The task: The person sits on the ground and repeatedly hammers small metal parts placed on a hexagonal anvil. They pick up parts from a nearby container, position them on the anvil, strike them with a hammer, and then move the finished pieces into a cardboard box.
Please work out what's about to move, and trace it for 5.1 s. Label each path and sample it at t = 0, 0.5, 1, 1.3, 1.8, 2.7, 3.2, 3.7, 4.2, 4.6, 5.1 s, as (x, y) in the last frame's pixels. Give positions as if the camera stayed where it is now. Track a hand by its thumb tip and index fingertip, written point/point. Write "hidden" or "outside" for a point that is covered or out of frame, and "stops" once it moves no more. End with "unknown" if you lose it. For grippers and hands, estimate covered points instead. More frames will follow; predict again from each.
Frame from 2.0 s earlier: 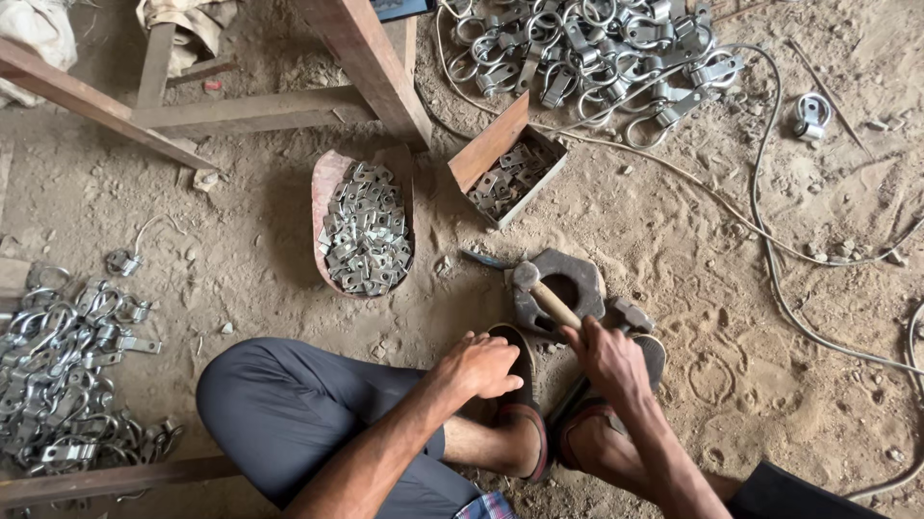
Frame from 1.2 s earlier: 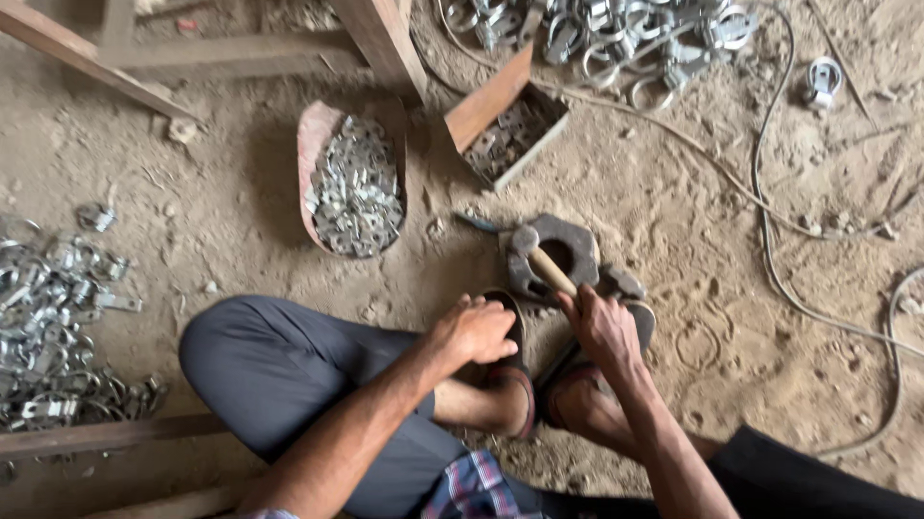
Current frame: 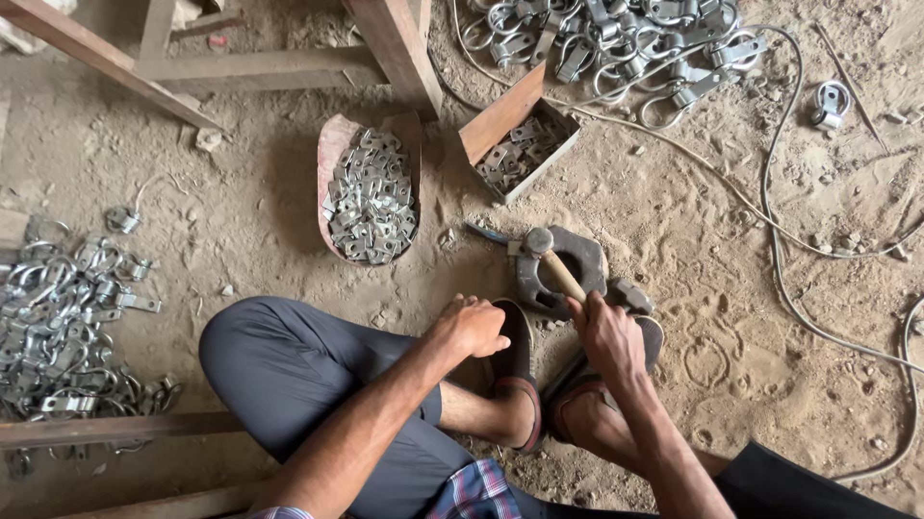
hammer with wooden handle: (557, 267) (561, 265) (566, 265) (559, 260) (575, 254) (580, 265) (585, 264) (582, 264) (581, 263) (582, 264) (593, 257)
left hand: (507, 344)/(488, 331) (510, 350)/(495, 333) (500, 303)/(489, 261) (518, 263)/(512, 237) (508, 248)/(505, 234) (521, 268)/(510, 249) (520, 260)/(506, 239) (535, 263)/(508, 241) (526, 268)/(507, 244) (528, 269)/(506, 243) (474, 231)/(463, 206)
right hand: (570, 302)/(590, 314) (574, 300)/(589, 313) (578, 301)/(593, 314) (574, 297)/(593, 309) (589, 290)/(605, 302) (592, 299)/(608, 313) (596, 298)/(611, 312) (594, 299)/(609, 310) (594, 298)/(608, 309) (594, 297)/(607, 314) (602, 295)/(607, 291)

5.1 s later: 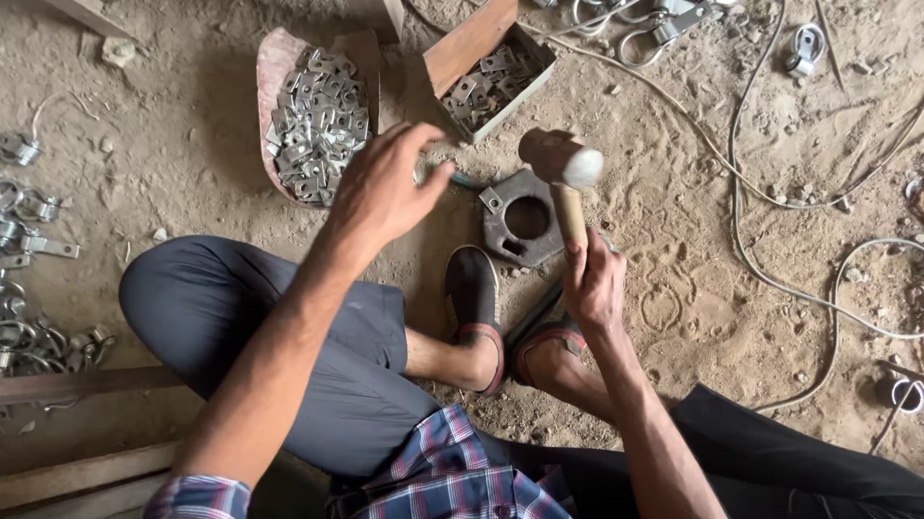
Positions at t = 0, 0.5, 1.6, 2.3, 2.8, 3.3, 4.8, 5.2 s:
hammer with wooden handle: (569, 202) (524, 216) (518, 223) (517, 220) (518, 221) (518, 222) (508, 220) (510, 221)
left hand: (446, 169)/(434, 139) (450, 204)/(441, 187) (472, 272)/(472, 242) (473, 271)/(472, 241) (473, 270)/(471, 242) (473, 272)/(472, 242) (460, 247)/(446, 230) (458, 254)/(441, 237)
right hand: (577, 243)/(580, 238) (534, 255)/(556, 267) (537, 255)/(551, 268) (537, 255)/(553, 268) (537, 255)/(553, 266) (536, 256)/(554, 267) (522, 256)/(542, 266) (525, 258)/(543, 268)

